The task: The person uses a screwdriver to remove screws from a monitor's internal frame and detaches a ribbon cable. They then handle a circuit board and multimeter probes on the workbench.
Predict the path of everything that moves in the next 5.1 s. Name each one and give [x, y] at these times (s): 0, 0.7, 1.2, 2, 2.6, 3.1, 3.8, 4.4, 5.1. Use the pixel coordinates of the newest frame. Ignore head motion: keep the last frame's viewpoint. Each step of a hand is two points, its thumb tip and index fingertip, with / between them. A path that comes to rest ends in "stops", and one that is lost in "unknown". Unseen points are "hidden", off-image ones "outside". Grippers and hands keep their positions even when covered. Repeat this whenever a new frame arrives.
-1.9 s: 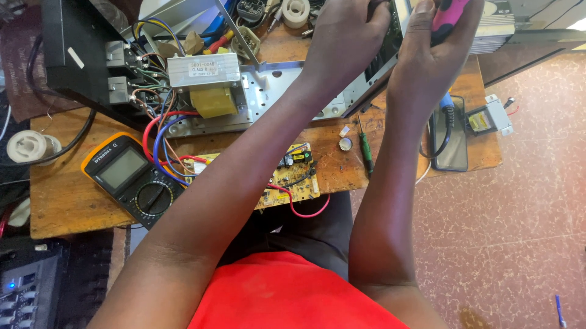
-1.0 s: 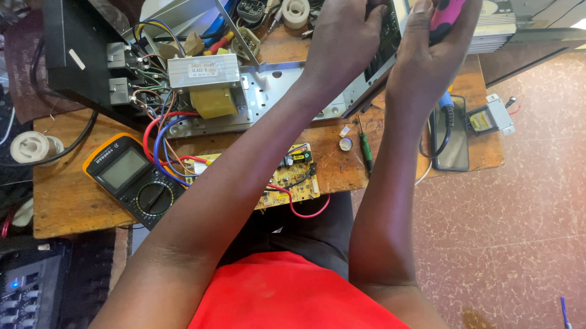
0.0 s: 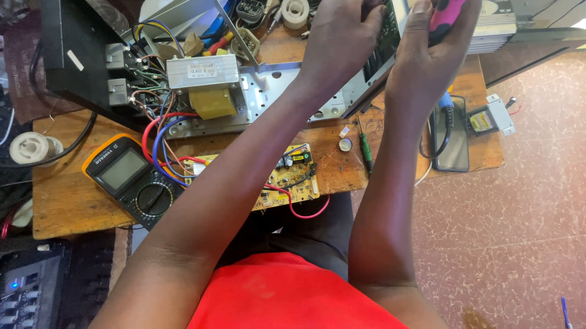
pink and black screwdriver: [445, 16] [445, 17] [445, 18] [446, 11] [240, 36] [277, 17] [282, 17] [281, 16] [287, 10]
left hand: [379, 9]/[371, 14] [381, 8]/outside [379, 6]/[375, 7] [366, 16]/[364, 20] [206, 41]/[215, 32] [245, 18]/[257, 10] [245, 15]/[260, 13] [246, 16]/[261, 13] [250, 22]/outside
right hand: [427, 0]/outside [428, 1]/outside [428, 2]/outside [423, 8]/outside [417, 6]/outside [421, 17]/outside stops

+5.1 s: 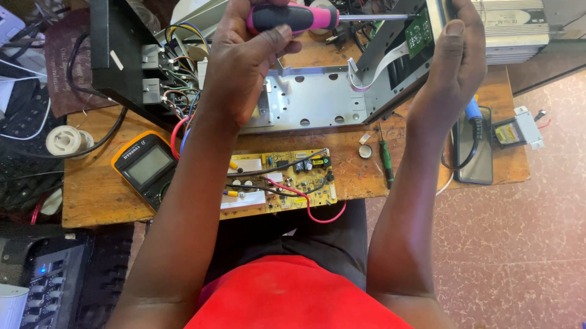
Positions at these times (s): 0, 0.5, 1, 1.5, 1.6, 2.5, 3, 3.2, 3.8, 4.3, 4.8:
pink and black screwdriver: [320, 18] [322, 21] [323, 21] [322, 17] [326, 17] [326, 17] [329, 23] [327, 31] [332, 20] stops
left hand: [283, 28]/outside [277, 45]/[289, 24] [295, 40]/[292, 18] [300, 35]/[292, 13] [297, 19]/[292, 13] [298, 6]/[290, 12] [296, 39]/[305, 31] [301, 40]/[306, 24] [311, 40]/[293, 11] [296, 37]/[298, 9] [309, 41]/[292, 17]
right hand: [458, 26]/outside [457, 29]/outside [460, 29]/outside [460, 27]/outside [459, 29]/outside [458, 29]/outside [461, 27]/[457, 12] [461, 29]/outside [462, 28]/[448, 9] [459, 31]/outside [462, 30]/outside

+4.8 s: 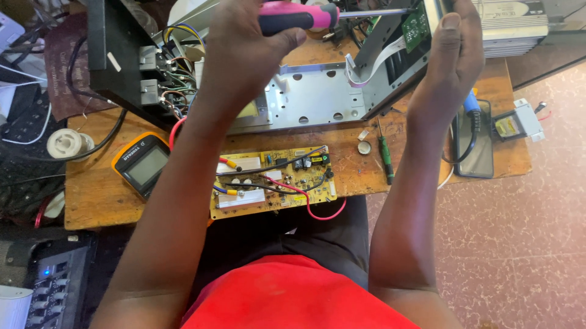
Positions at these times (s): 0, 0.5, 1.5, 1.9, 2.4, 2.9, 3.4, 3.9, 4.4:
pink and black screwdriver: [321, 16] [322, 12] [328, 29] [324, 15] [320, 9] [325, 12] [325, 18] stops
left hand: [302, 36]/[284, 12] [300, 27]/outside [310, 44]/[302, 32] [299, 35]/[305, 13] outside/[288, 22] [310, 23]/[294, 7] [311, 38]/[298, 17] [312, 22]/[303, 19] [308, 26]/[312, 21]

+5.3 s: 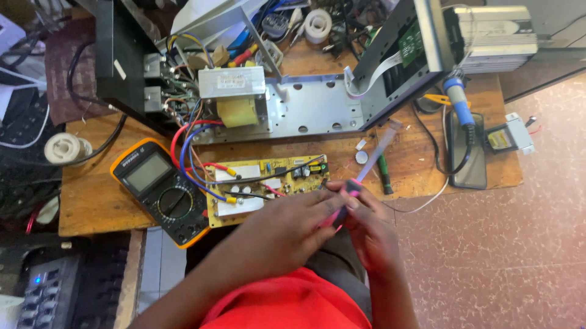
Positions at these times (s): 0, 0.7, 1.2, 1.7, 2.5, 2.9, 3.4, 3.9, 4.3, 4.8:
pink and black screwdriver: [353, 190] [398, 157] stops
white ribbon cable: [377, 72] [371, 70] [370, 82] [360, 89] [370, 86] stops
yellow and green circuit board: [267, 187] [267, 187] [267, 187] [267, 187] [267, 187] [268, 190] [270, 189] [294, 158] [285, 173] [277, 176]
red and black wires: [273, 193] [273, 193] [273, 193] [273, 193] [273, 193] [273, 193] [273, 193] [351, 164] [335, 168] [304, 198]
left hand: [336, 230]/[346, 203] [330, 89]/[338, 91] [332, 117]/[343, 102] [318, 116]/[320, 115] [262, 188]/[279, 180] [212, 217]/[209, 196] [232, 215]/[216, 195] [237, 185]/[234, 154] [244, 207]/[247, 177] [247, 200]/[240, 167]
right hand: [349, 202]/[333, 187] [392, 167]/[402, 147] [350, 112]/[336, 114] [370, 88]/[357, 72] [355, 152]/[355, 126] [322, 209]/[330, 188] [321, 208]/[333, 185] [368, 146]/[360, 142] [329, 167]/[331, 147] [319, 170]/[322, 153]

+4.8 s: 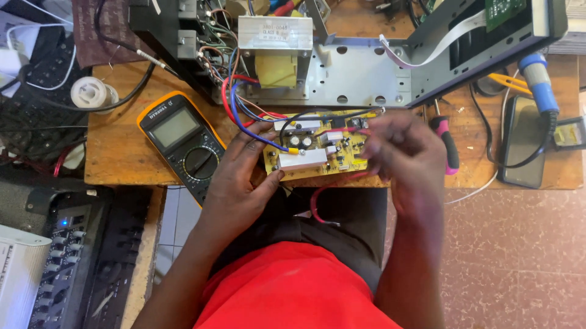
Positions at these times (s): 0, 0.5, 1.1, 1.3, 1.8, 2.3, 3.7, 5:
red and black wires: [357, 174] [360, 194] [311, 223] [331, 215] [338, 166] [346, 186] [354, 191] [338, 200]
left hand: [281, 170]/[276, 133] [272, 167]/[268, 152] [300, 224]/[325, 205] [307, 216]/[319, 213] [310, 188]/[318, 180] [336, 229]/[344, 220] [280, 173]/[264, 139] [280, 180]/[279, 121]
right hand: [366, 144]/[371, 126] [364, 216]/[364, 202] [317, 241]/[312, 229] [355, 221]/[354, 209] [396, 186]/[391, 173] [393, 180]/[393, 180] [403, 182]/[396, 170] [369, 147]/[383, 114]

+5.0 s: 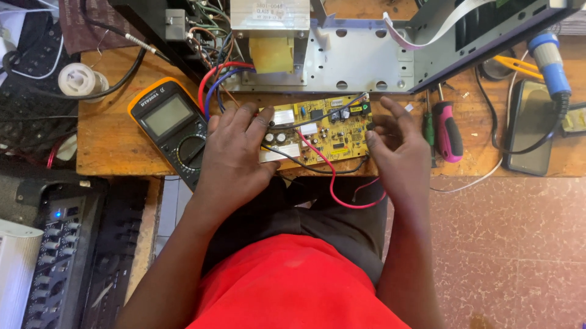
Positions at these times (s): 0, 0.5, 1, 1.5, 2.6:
yellow and green circuit board: [307, 132] [339, 134] [340, 125] [323, 142] [310, 161]
left hand: [277, 170]/[275, 108] [288, 154]/[283, 108] [268, 152]/[276, 129] [250, 125]/[242, 100] [252, 150]/[244, 111]
right hand: [369, 135]/[384, 100] [410, 148]/[430, 111] [401, 144]/[431, 147] [391, 177]/[388, 192] [354, 201]/[350, 174]

